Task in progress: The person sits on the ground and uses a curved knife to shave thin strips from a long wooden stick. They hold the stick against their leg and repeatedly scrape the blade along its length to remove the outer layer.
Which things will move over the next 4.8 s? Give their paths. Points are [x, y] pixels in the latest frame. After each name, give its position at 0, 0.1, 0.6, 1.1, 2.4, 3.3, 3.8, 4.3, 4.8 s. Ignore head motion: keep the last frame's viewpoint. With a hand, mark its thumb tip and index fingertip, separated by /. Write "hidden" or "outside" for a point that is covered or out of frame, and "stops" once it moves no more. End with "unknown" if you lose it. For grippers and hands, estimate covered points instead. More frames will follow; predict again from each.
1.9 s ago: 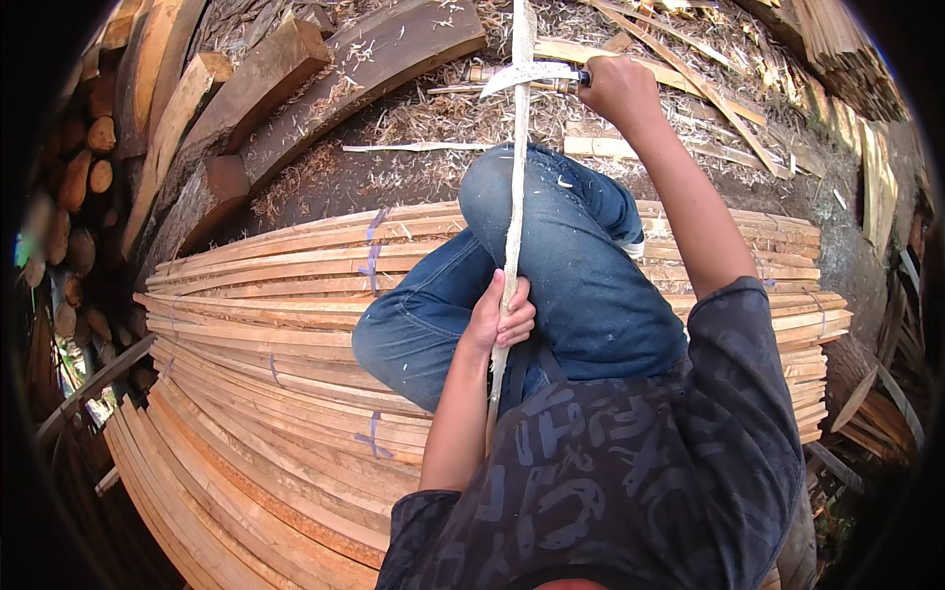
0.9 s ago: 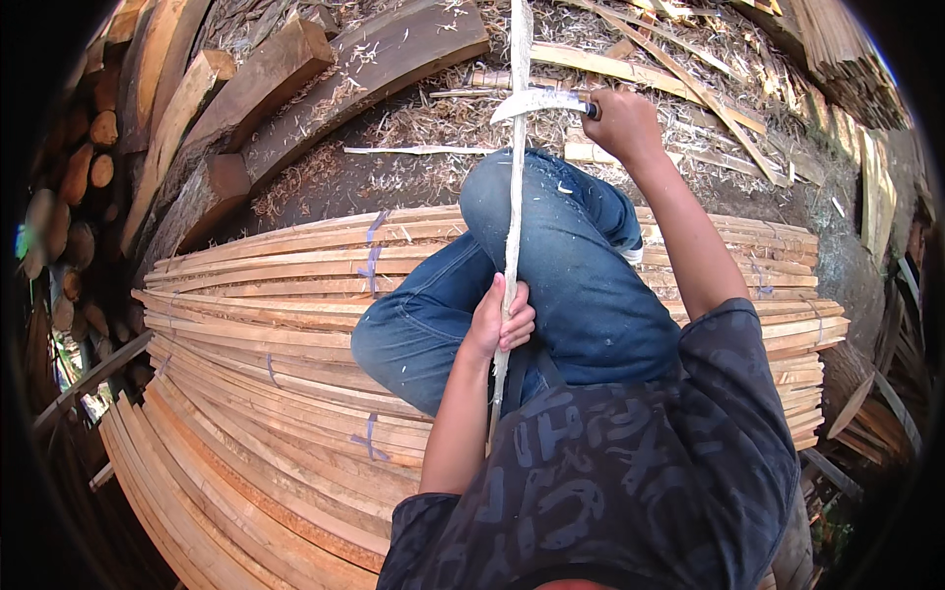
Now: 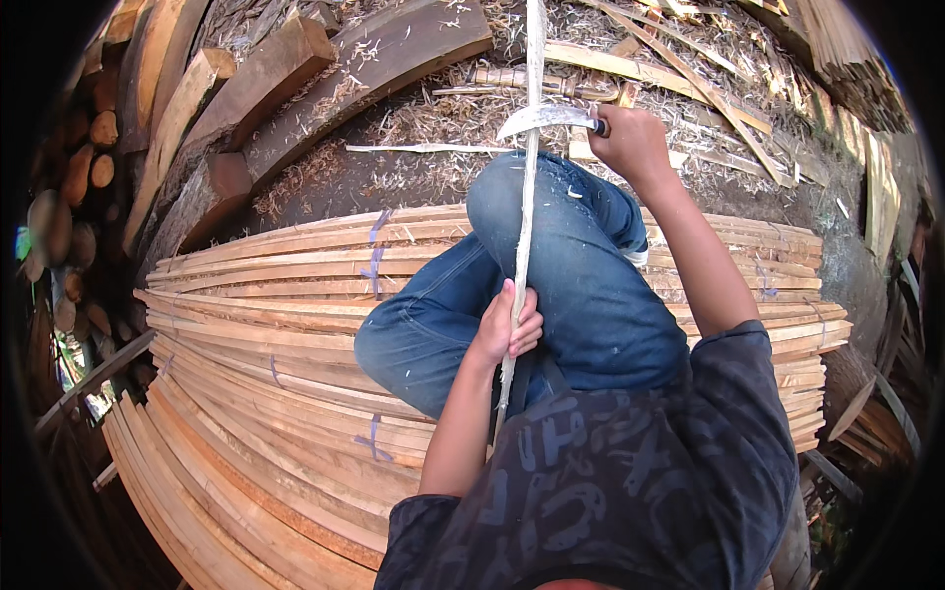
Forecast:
curved knife: [569, 115] [554, 111] [600, 27] [591, 5] outside [635, 12] [619, 13] [571, 106] [610, 39]
left hand: [502, 276]/[518, 320] [500, 278]/[518, 322] [498, 276]/[516, 320] [506, 276]/[524, 318] [519, 280]/[530, 318] stops
right hand: [595, 126]/[599, 121] [583, 119]/[592, 116] [618, 60]/[629, 66] [610, 29]/[625, 31] [628, 15]/[641, 10] [639, 33]/[652, 47] [642, 36]/[655, 46] [602, 114]/[606, 108] [612, 63]/[622, 74]

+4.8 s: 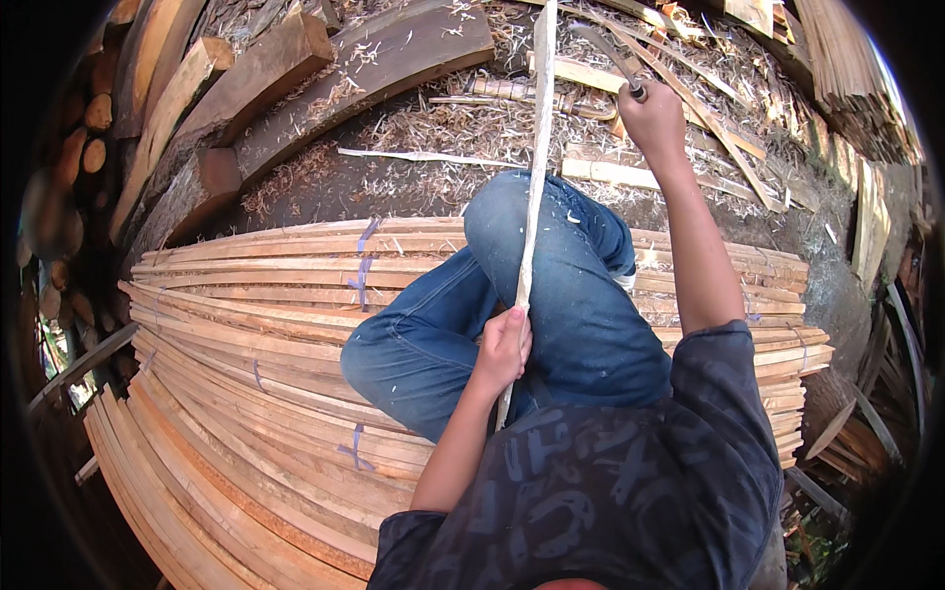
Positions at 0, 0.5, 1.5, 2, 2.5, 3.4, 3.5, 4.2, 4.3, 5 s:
curved knife: [623, 65] [567, 39] [569, 98] [583, 164] [600, 50] [578, 79] [578, 78] [578, 65] [577, 51] [551, 155]
left hand: [515, 304]/[521, 341] [517, 303]/[523, 339] [515, 305]/[520, 341] [526, 306]/[530, 343] [524, 305]/[531, 337] [511, 296]/[519, 339] [512, 296]/[519, 339] [506, 296]/[517, 339] [507, 292]/[518, 337] [495, 295]/[507, 342]
right hand: [622, 90]/[630, 101] [595, 60]/[605, 60] [592, 124]/[600, 119] [604, 168]/[611, 169] [622, 75]/[632, 78] [590, 93]/[598, 91] [589, 93]/[598, 93] [600, 92]/[611, 92] [592, 74]/[604, 77] [568, 162]/[574, 159]

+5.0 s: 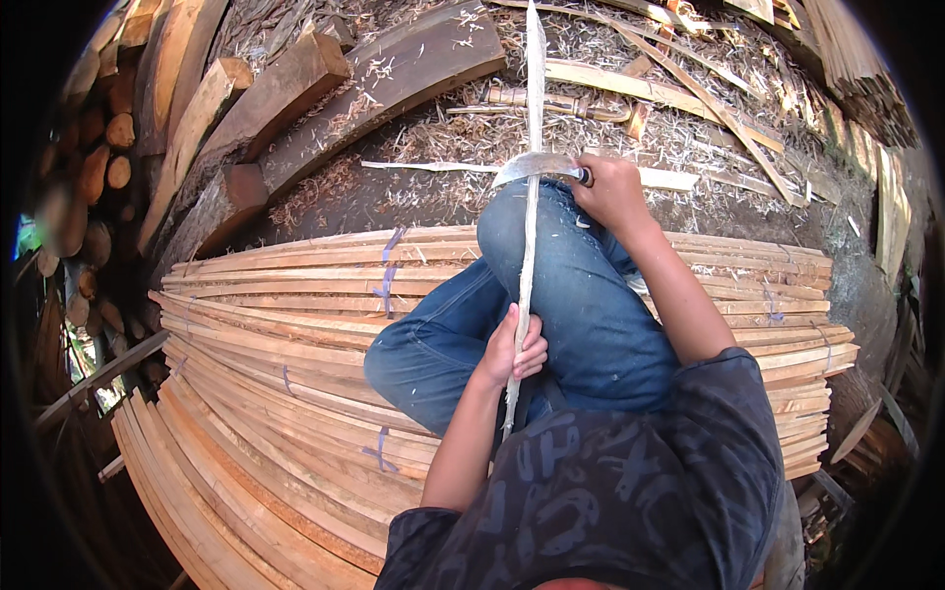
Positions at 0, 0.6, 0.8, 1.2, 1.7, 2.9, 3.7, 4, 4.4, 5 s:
curved knife: [557, 164] [594, 141] [546, 166] [545, 160] [571, 89] [545, 109] [564, 86] [529, 132] [579, 45] [551, 86]
right hand: [573, 169]/[580, 166] [599, 154]/[603, 154] [578, 163]/[583, 158] [578, 149]/[584, 139] [580, 114]/[585, 111] [583, 111]/[590, 108] [575, 113]/[582, 110] [561, 128]/[567, 119] [585, 86]/[593, 90] [579, 104]/[592, 104]

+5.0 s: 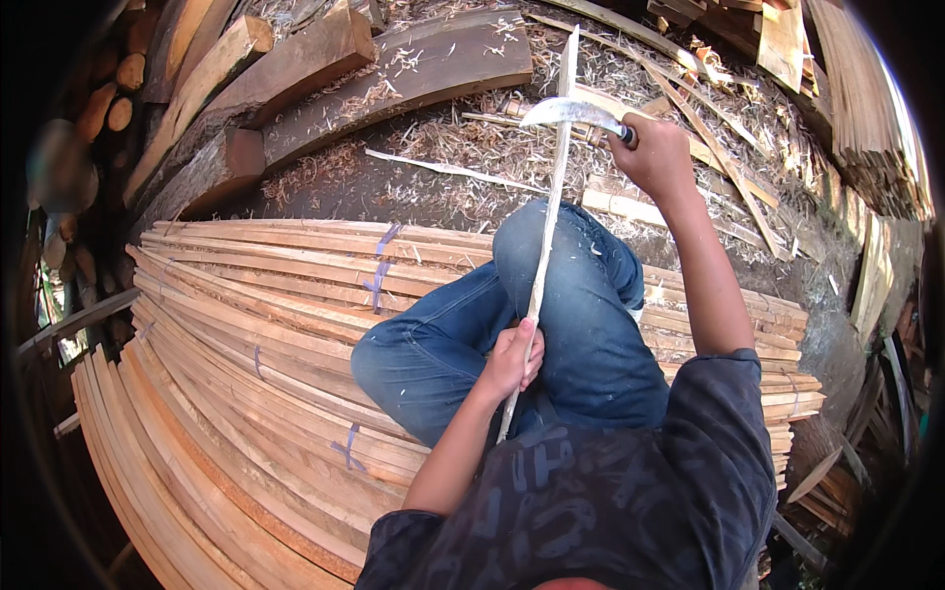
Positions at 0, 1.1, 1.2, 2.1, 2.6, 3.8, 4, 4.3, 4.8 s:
curved knife: [594, 114] [664, 57] [663, 73] [616, 153] [692, 51] [624, 103] [672, 59] [667, 106] [624, 92]
long pale wooden stick: [537, 291] [547, 299] [549, 299] [552, 304] [553, 297] stops
left hand: [526, 315]/[529, 358] [538, 320]/[534, 362] [541, 319]/[537, 361] [546, 321]/[540, 363] [547, 319]/[541, 359] [548, 321]/[541, 356] [550, 321]/[544, 356] [547, 322]/[541, 360] [552, 317]/[541, 349]
right hand: [616, 136]/[628, 138] [684, 91]/[696, 98] [680, 102]/[693, 109] [650, 160]/[659, 161] [706, 84]/[718, 90] [654, 121]/[665, 118] [694, 86]/[703, 86] [671, 135]/[677, 138] [650, 113]/[660, 112]

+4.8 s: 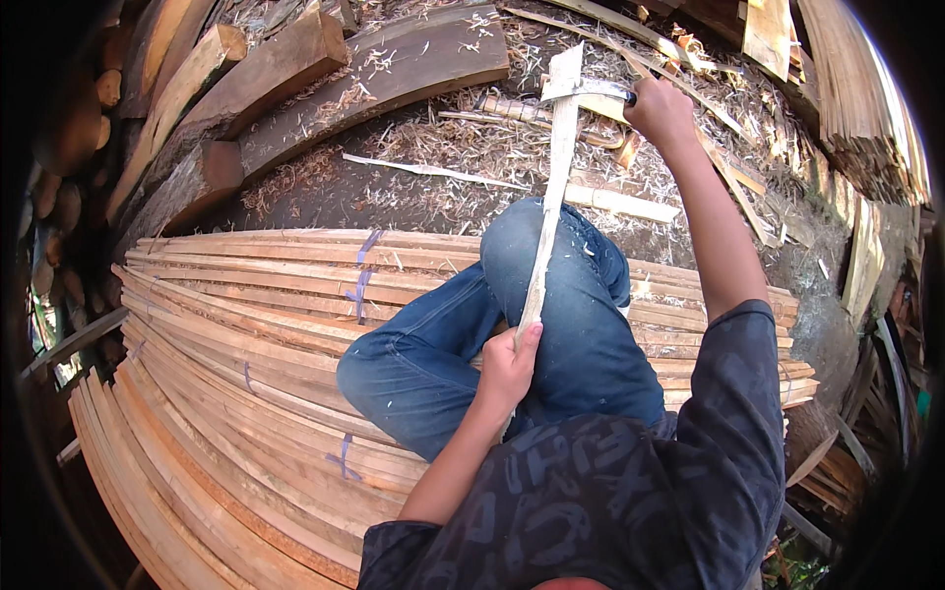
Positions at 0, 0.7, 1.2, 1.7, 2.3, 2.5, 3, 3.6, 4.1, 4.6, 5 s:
curved knife: [602, 87] [640, 55] [586, 143] [563, 89] [567, 123] [630, 59] [642, 67] [651, 200] [587, 265] [561, 313] [575, 315]
long pale wooden stick: [534, 299] [528, 298] [517, 302] [517, 297] [520, 299] [528, 292] [529, 297] [505, 330] [498, 392] [495, 400] [526, 379]
left hand: [535, 324]/[526, 357] [526, 324]/[524, 362] [506, 324]/[511, 366] [509, 318]/[514, 362] [510, 321]/[513, 365] [517, 319]/[519, 364] [511, 313]/[514, 362] [503, 356]/[520, 363] [513, 412]/[517, 394] [499, 414]/[496, 404] [531, 379]/[529, 378]
right hand: [631, 108]/[641, 107] [662, 94]/[670, 96] [605, 154]/[610, 159] [585, 117]/[593, 115] [590, 121]/[593, 115] [638, 95]/[645, 98] [648, 90]/[654, 102] [643, 184]/[648, 196] [597, 268]/[591, 276] [573, 335]/[586, 329] [588, 331]/[623, 332]

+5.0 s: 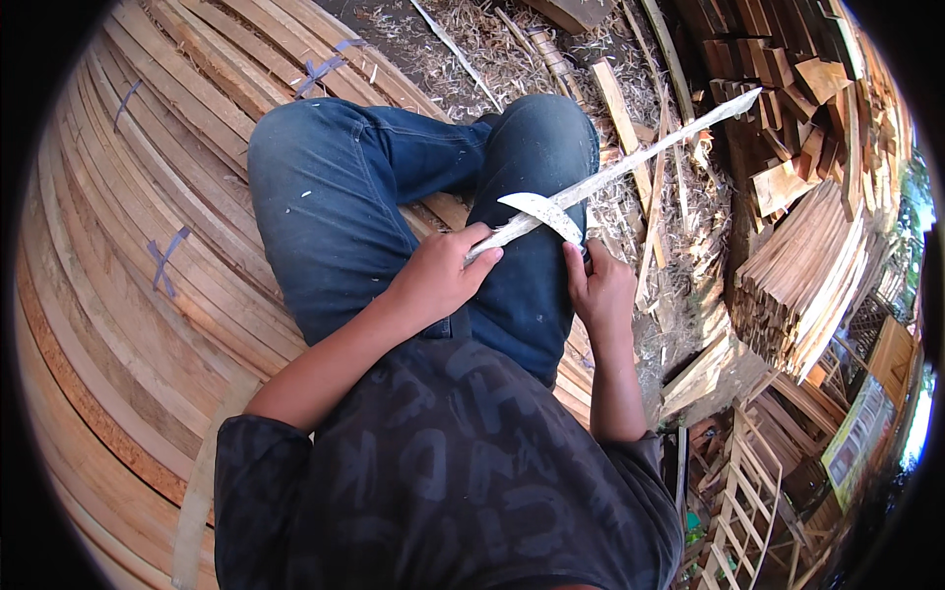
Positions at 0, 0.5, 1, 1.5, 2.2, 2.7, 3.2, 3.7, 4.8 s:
curved knife: [560, 221] [554, 225] [636, 186] [566, 223] [568, 232] [584, 222] [587, 218] [570, 226] [551, 236]
left hand: [499, 249]/[484, 250] [499, 247]/[477, 258] [502, 248]/[491, 246] [499, 253]/[499, 245] [505, 257]/[478, 281] [509, 255]/[483, 277] [510, 245]/[495, 267] [503, 242]/[485, 266] [490, 237]/[478, 266]
right hand: [568, 241]/[589, 264] [576, 239]/[602, 266] [625, 212]/[636, 245] [569, 246]/[598, 276] [567, 254]/[598, 284] [580, 244]/[610, 273] [579, 238]/[607, 266] [573, 277]/[563, 282] [557, 285]/[562, 280]

